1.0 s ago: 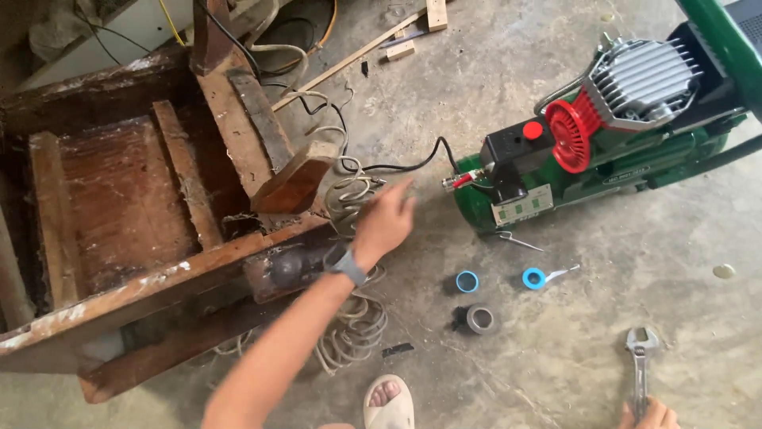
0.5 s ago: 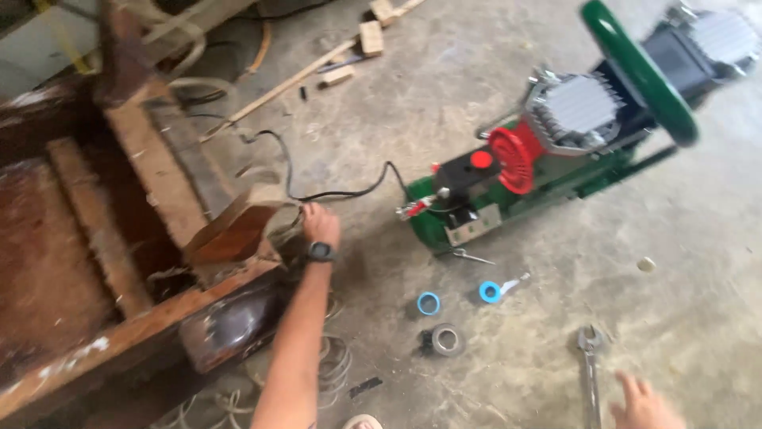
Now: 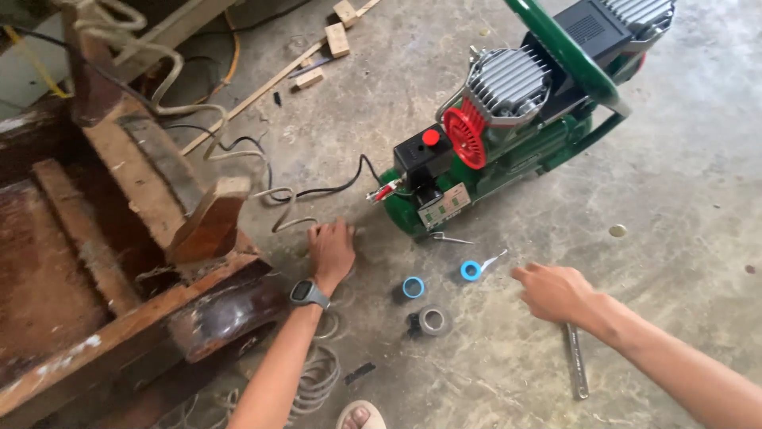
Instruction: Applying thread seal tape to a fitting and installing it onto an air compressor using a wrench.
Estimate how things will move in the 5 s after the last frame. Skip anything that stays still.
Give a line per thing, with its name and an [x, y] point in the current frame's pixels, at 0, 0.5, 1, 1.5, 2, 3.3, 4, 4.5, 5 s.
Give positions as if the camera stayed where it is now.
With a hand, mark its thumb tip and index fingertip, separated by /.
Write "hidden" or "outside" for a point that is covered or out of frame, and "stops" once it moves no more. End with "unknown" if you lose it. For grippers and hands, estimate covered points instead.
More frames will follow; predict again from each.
green air compressor: [518, 119] [518, 119] [518, 119] [518, 119] [518, 119] [518, 119] [518, 119] [518, 119] [536, 103]
beige coiled air hose: [282, 209] [282, 197] [287, 200] [287, 202] [291, 201] [268, 202] [269, 225] [273, 204] [273, 204]
left hand: [351, 227]/[346, 235] [356, 209]/[361, 207] [360, 207]/[359, 199] [360, 210]/[356, 213] [360, 209]/[356, 212] [355, 208]/[351, 209] [337, 232]/[331, 230] [397, 237]/[386, 226] [386, 197]/[372, 167]
right hand: [524, 297]/[521, 281] [508, 333]/[503, 322] [381, 206]/[366, 189] [372, 202]/[371, 188] [369, 196]/[369, 188] [365, 200]/[370, 202] [568, 200]/[580, 194] [604, 114]/[628, 70] [569, 65]/[579, 20]

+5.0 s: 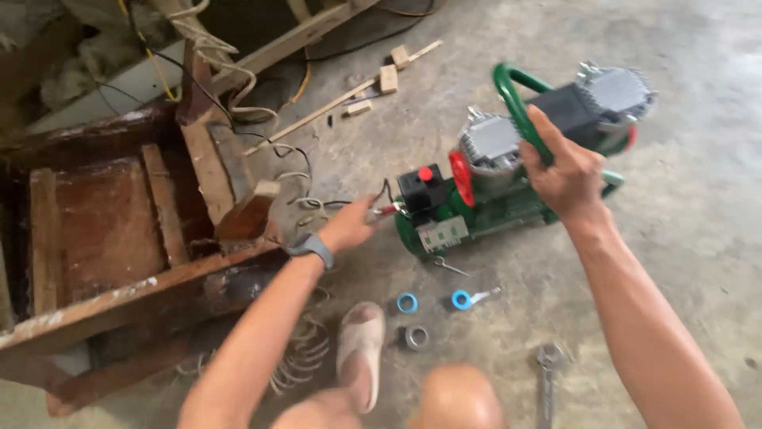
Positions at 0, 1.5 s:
green air compressor: [512, 167] [485, 169]
left hand: [381, 221]/[377, 195] [381, 180]/[383, 185]
right hand: [524, 145]/[532, 112] [447, 65]/[476, 82]

